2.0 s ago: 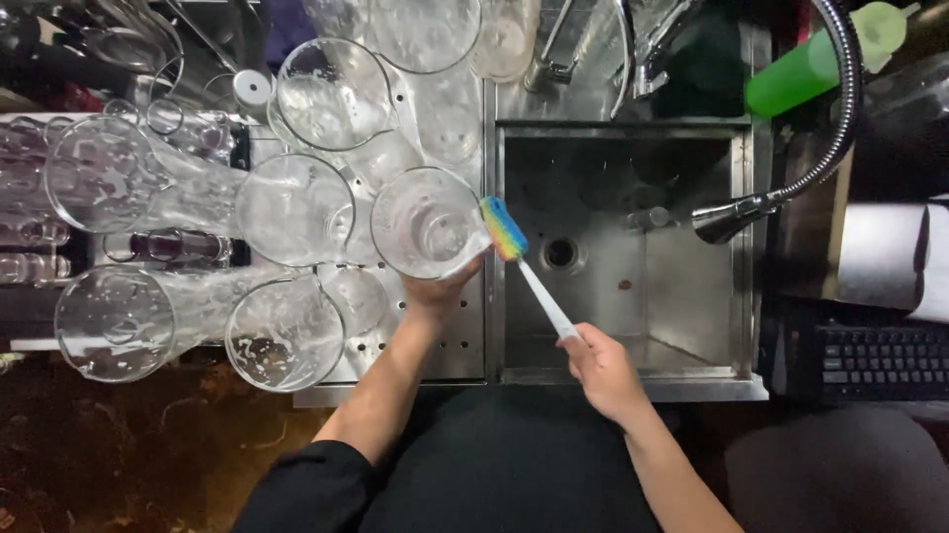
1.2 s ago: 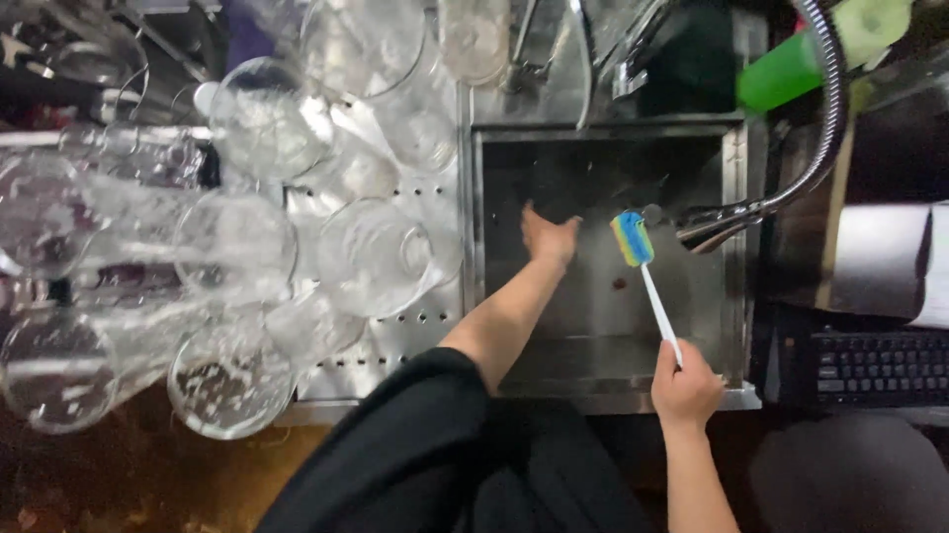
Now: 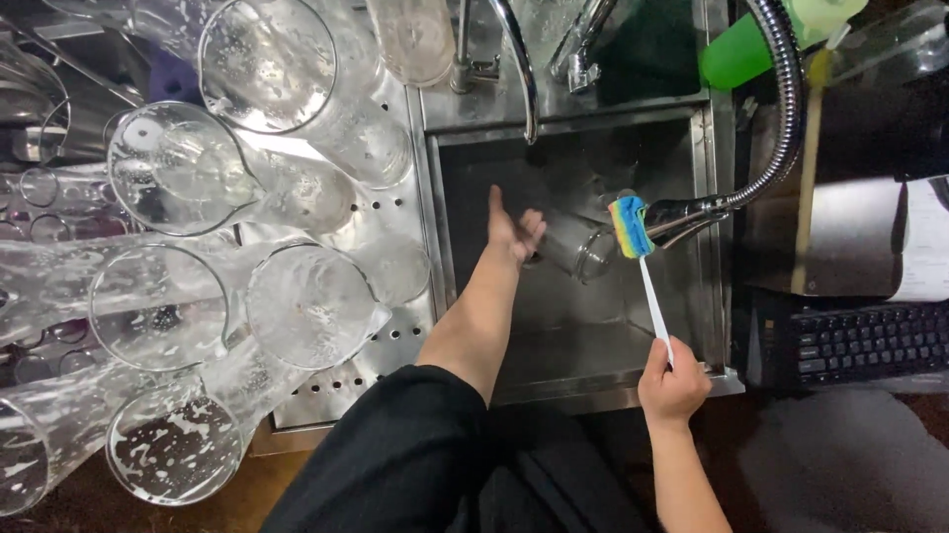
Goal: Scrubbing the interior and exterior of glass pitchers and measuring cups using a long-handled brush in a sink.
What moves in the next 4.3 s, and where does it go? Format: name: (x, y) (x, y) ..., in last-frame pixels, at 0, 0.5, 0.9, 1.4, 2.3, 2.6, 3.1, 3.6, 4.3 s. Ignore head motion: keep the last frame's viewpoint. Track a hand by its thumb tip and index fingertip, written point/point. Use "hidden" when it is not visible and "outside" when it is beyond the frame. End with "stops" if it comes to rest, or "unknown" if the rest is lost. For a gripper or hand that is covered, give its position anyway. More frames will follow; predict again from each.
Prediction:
long-handled rainbow sponge brush: (645, 269) (639, 272) (666, 306) (623, 328) (497, 392) (452, 330) (453, 312) (460, 306) (578, 355)
clear glass pitcher with spout: (555, 240) (556, 258) (567, 266) (466, 452) (421, 390) (426, 372) (437, 356) (448, 348) (435, 340)
left hand: (496, 188)/(529, 211) (538, 205)/(513, 207) (600, 286)/(550, 222) (517, 478)/(491, 403) (459, 396)/(444, 346) (479, 367)/(517, 377) (491, 355)/(527, 366) (497, 342)/(539, 349) (475, 340)/(522, 325)
right hand: (662, 338)/(664, 340) (663, 336)/(664, 340) (698, 381)/(695, 386) unknown

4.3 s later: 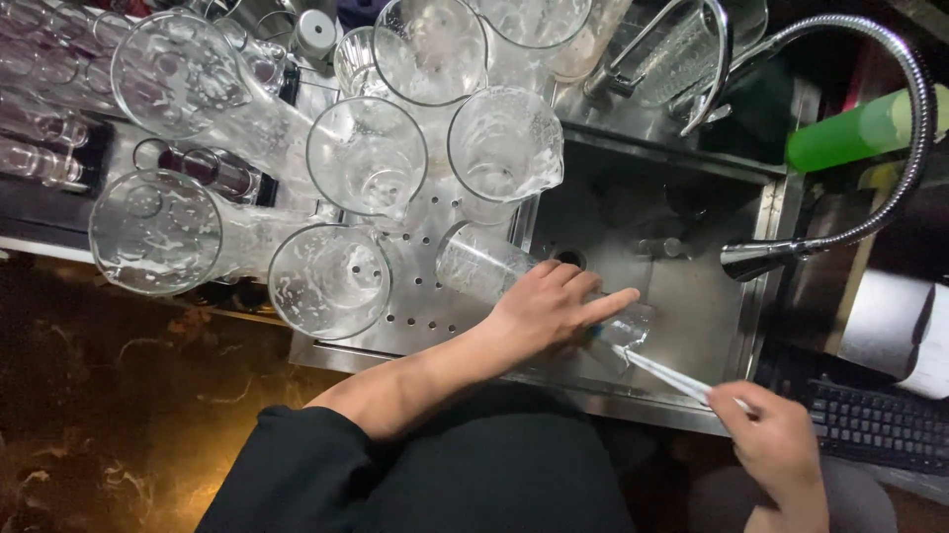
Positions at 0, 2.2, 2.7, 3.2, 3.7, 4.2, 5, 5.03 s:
long-handled rainbow sponge brush: (630, 355) hidden (620, 341) (537, 346) (550, 333) (540, 340) (543, 328) (545, 326)
clear glass pitcher with spout: (537, 289) (539, 293) (490, 352) (467, 344) (466, 331) (475, 319) (478, 281) (478, 281)
left hand: (570, 301)/(634, 292) (579, 330)/(619, 277) (515, 382)/(495, 309) (489, 371)/(427, 295) (514, 379)/(437, 306) (495, 359)/(447, 281) (518, 324)/(439, 244) (514, 324)/(440, 243)

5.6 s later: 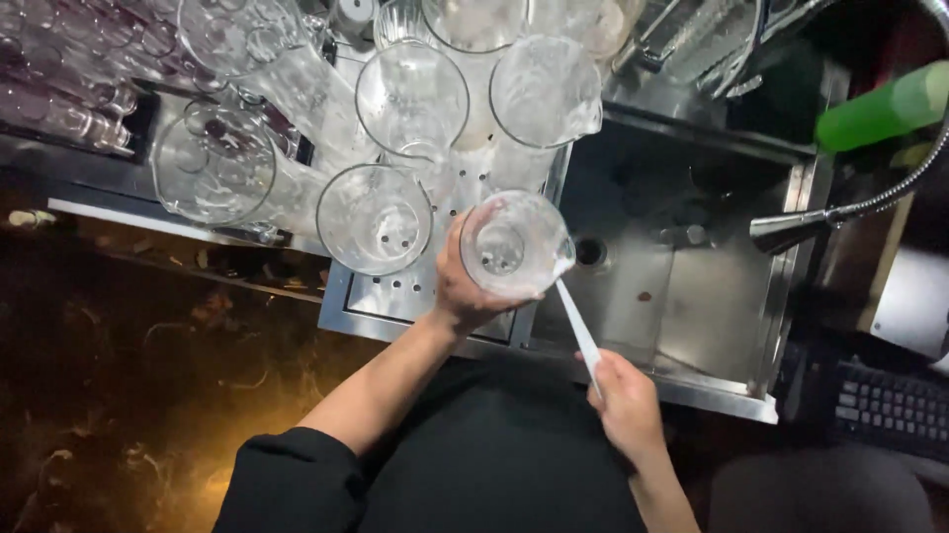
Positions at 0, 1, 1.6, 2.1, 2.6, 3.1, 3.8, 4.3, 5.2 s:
long-handled rainbow sponge brush: (566, 299) (574, 293) (568, 295) (563, 292) (569, 282) (564, 287) (574, 300) (564, 294) (705, 288)
clear glass pitcher with spout: (509, 247) (509, 231) (505, 231) (506, 232) (509, 237) (509, 238) (509, 252) (507, 258) (508, 205)
left hand: (530, 286)/(479, 211) (519, 276)/(470, 203) (510, 294)/(479, 211) (537, 280)/(475, 212) (527, 284)/(465, 210) (531, 266)/(464, 214) (502, 266)/(470, 221) (512, 305)/(464, 239) (619, 269)/(623, 268)
right hand: (602, 362)/(578, 358) (611, 367)/(587, 356) (603, 362)/(577, 351) (600, 353)/(576, 344) (599, 351)/(574, 340) (596, 354)/(577, 337) (606, 378)/(581, 362) (599, 364)/(578, 354) (711, 351)/(713, 343)

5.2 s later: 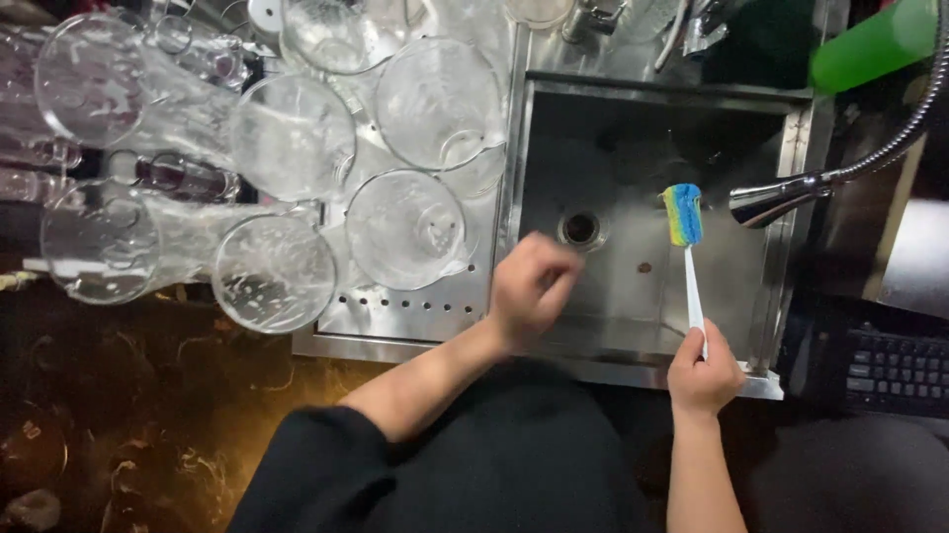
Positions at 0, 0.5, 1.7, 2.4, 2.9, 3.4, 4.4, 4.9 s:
long-handled rainbow sponge brush: (690, 264) (703, 262) (715, 261) (721, 263) (701, 317) (681, 417) (496, 321) (496, 318)
clear glass pitcher with spout: hidden hidden (608, 240) (624, 280) (602, 394) (498, 346) (489, 347) (486, 342)
left hand: (575, 268)/(577, 268) (665, 187)/(647, 152) (596, 179)/(591, 208) (624, 209)/(618, 239) (622, 441)/(636, 345) (548, 356)/(570, 324) (526, 368)/(562, 345) (530, 351)/(559, 339)
right hand: (699, 331)/(702, 322) (714, 333)/(715, 325) (718, 335)/(721, 328) (722, 330)/(723, 324) (760, 402)/(759, 395) (781, 500)/(764, 471) (573, 367)/(570, 369) (566, 363)/(579, 382)

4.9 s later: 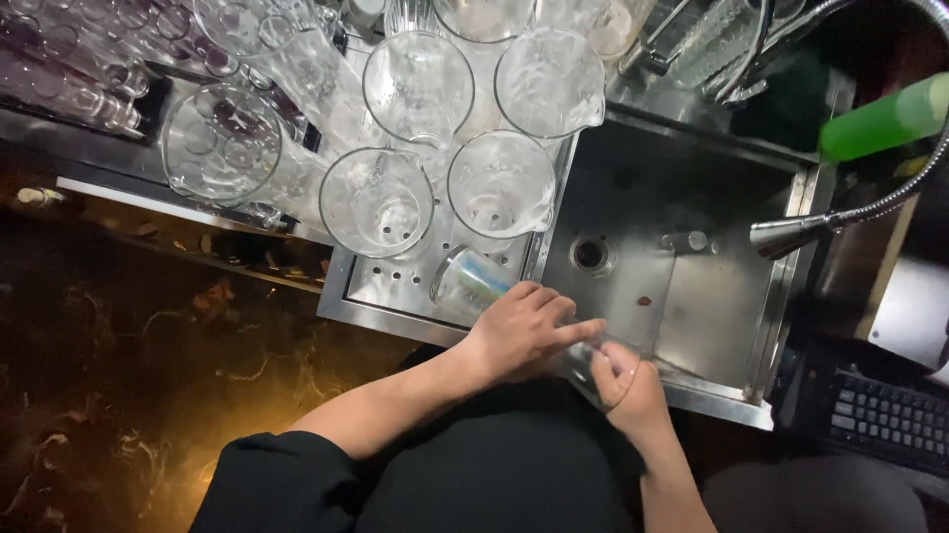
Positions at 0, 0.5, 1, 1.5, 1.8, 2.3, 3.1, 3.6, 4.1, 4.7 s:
long-handled rainbow sponge brush: (531, 306) (529, 305) (533, 317) (523, 311) (520, 321) (584, 357) (663, 352) (654, 384) (677, 360) (687, 407)
clear glass pitcher with spout: (528, 321) (528, 322) (522, 324) (525, 327) (526, 327) (522, 325) (521, 310) (518, 306) (518, 312) (530, 283)
left hand: (568, 336)/(601, 326) (567, 340)/(600, 325) (547, 345)/(594, 328) (549, 348)/(590, 336) (552, 352)/(592, 333) (557, 356)/(591, 321) (552, 335)/(585, 295) (549, 351)/(583, 294) (544, 354)/(583, 296) (568, 311)/(547, 245)
right hand: (595, 357)/(604, 377) (596, 359)/(608, 377) (600, 372)/(595, 367) (589, 361)/(599, 380) (591, 367)/(587, 380) (668, 393)/(651, 389) (782, 421)/(772, 412) (796, 438)/(781, 430) (813, 431)/(796, 426) (783, 492)/(768, 481)

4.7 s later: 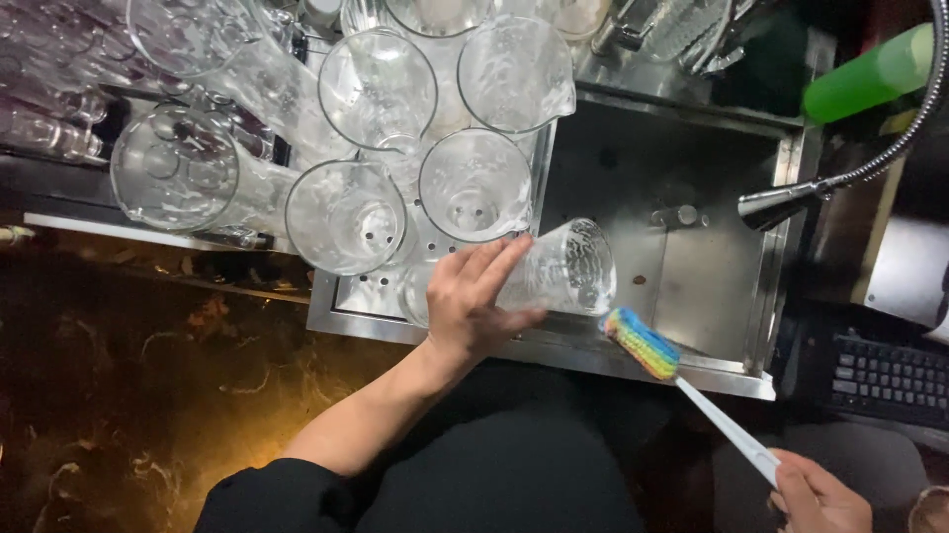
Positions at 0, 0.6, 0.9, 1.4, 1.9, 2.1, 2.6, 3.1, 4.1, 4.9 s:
long-handled rainbow sponge brush: (685, 386) (627, 351) (617, 364) (588, 351) (609, 346) (591, 350) (616, 354) (590, 364) (596, 356) (606, 353)
clear glass pitcher with spout: (512, 281) (531, 323) (533, 318) (539, 313) (545, 317) (549, 317) (546, 315) (547, 315) (551, 314) (558, 317)
left hand: (553, 307)/(525, 241) (545, 339)/(517, 283) (549, 336)/(524, 279) (536, 365)/(531, 268) (541, 368)/(516, 267) (545, 370)/(528, 271) (560, 354)/(523, 268) (554, 339)/(541, 268) (558, 377)/(538, 268) (566, 370)/(547, 278)
right hand: (785, 465)/(770, 454) (665, 443)/(651, 435) (643, 451)/(618, 440) (614, 415)/(594, 405) (603, 420)/(606, 429) (591, 412)/(582, 421) (611, 429)/(605, 390) (599, 420)/(591, 389) (606, 419)/(591, 387) (605, 424)/(585, 401)

